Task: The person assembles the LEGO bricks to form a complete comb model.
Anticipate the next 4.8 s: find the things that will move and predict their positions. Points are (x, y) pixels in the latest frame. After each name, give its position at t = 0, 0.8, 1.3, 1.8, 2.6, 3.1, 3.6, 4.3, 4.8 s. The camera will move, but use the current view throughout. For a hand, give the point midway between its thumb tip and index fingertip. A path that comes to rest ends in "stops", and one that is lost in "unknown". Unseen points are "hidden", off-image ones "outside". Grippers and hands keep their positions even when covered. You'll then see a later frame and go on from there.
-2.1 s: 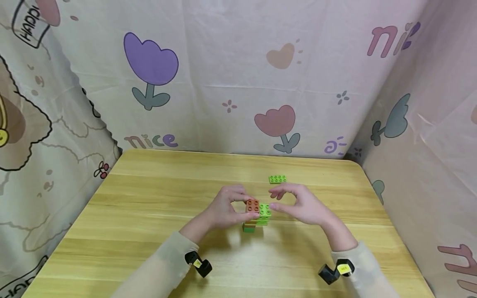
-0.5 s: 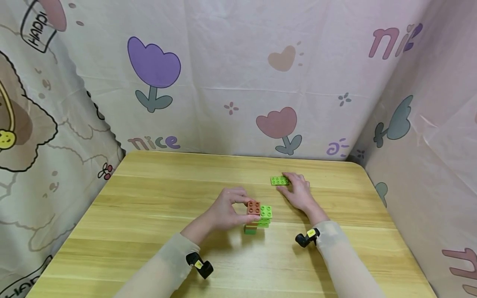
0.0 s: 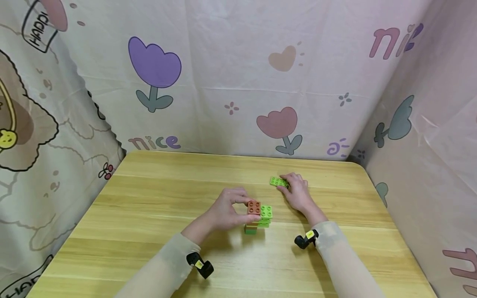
lime green flat LEGO plate: (279, 182) (281, 181) (275, 183) (269, 191) (260, 204) stops
right hand: (275, 182) (277, 181) (270, 184) (264, 192) (255, 206) (253, 208) stops

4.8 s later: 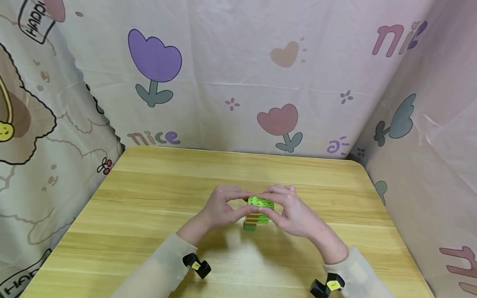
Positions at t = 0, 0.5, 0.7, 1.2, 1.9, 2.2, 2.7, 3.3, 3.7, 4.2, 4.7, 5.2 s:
lime green flat LEGO plate: (261, 203) (261, 203) (261, 203) (261, 202) (261, 198) (261, 196) (261, 194) (260, 191) (260, 189) (260, 185) (259, 180) (259, 177)
orange and green LEGO comb assembly: (256, 216) (256, 216) (256, 216) (256, 215) (255, 213) (256, 212) (255, 210) (255, 208) (256, 207) (256, 204) (255, 202) (255, 199)
left hand: (252, 206) (251, 206) (252, 207) (251, 206) (251, 201) (251, 199) (252, 195) (250, 195) (249, 198) (249, 198) (248, 193) (249, 189)
right hand: (251, 207) (251, 207) (252, 207) (252, 206) (253, 200) (254, 199) (255, 200) (254, 197) (254, 195) (255, 191) (259, 190) (259, 187)

